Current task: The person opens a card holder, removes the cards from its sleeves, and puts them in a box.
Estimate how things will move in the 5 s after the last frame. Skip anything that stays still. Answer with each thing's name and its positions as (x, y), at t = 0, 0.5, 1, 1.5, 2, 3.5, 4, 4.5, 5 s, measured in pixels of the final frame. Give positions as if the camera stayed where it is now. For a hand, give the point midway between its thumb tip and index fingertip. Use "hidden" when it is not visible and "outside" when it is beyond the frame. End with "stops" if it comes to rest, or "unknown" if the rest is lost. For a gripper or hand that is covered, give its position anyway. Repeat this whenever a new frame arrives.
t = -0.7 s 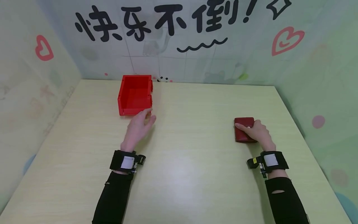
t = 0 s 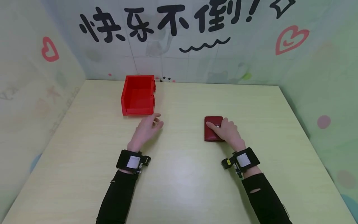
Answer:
red card holder: (214, 129) (199, 133) (190, 139) (190, 140) (190, 140) (191, 140) stops
left hand: (161, 119) (177, 130) (183, 132) (183, 134) (183, 134) (187, 134) (195, 134) (194, 131) (186, 125)
right hand: (212, 125) (197, 128) (188, 132) (189, 139) (189, 138) (199, 132) (199, 133) (198, 133) (192, 134)

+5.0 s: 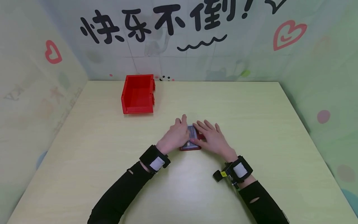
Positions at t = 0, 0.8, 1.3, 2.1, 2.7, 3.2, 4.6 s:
red card holder: (190, 138) (183, 137) (181, 137) stops
left hand: (184, 122) (168, 126) (168, 129) (180, 132) (180, 132) (179, 130) (179, 136)

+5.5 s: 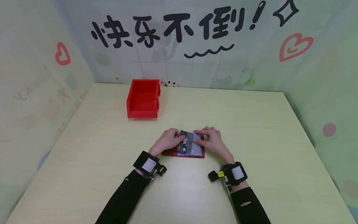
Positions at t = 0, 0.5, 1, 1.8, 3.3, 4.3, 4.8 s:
black VIP card: (185, 142) (185, 142) (178, 140) (153, 110) (150, 104) (150, 104) (147, 105)
left hand: (181, 138) (181, 138) (177, 134) (149, 105) (148, 103) (150, 107) (162, 110)

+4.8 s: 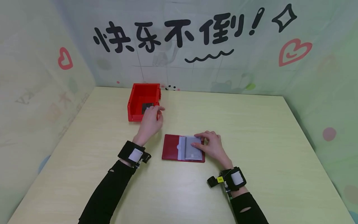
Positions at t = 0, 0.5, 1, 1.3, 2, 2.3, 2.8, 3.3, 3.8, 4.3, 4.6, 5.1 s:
left hand: (163, 114) (185, 142) (186, 143) (186, 143) (181, 138) (179, 136) (175, 138) (171, 136) (181, 139) (183, 140) stops
right hand: (191, 140) (191, 139) (191, 139) (192, 138) (189, 137) (185, 136) (184, 139) (190, 141) stops

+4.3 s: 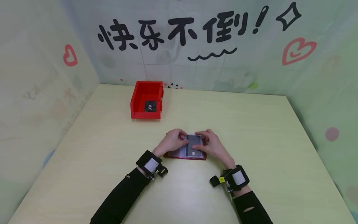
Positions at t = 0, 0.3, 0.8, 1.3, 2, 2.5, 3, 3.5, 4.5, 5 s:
black card with stripe: (194, 146) (194, 146) (194, 146) (194, 146) (193, 146) (190, 145) (188, 145) (178, 143) (159, 116) (149, 103)
left hand: (185, 138) (186, 137) (186, 137) (184, 136) (185, 139) (182, 138) (183, 142) (177, 135) (156, 111) (146, 100)

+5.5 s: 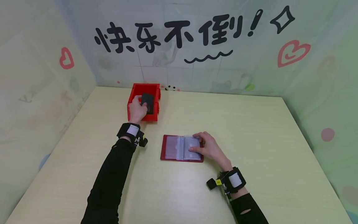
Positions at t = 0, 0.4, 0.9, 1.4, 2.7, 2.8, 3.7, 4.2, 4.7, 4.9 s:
left hand: (143, 100) (143, 103) (146, 106) (147, 110) (179, 139) (179, 142) (180, 143) (181, 138) (180, 138) (176, 140)

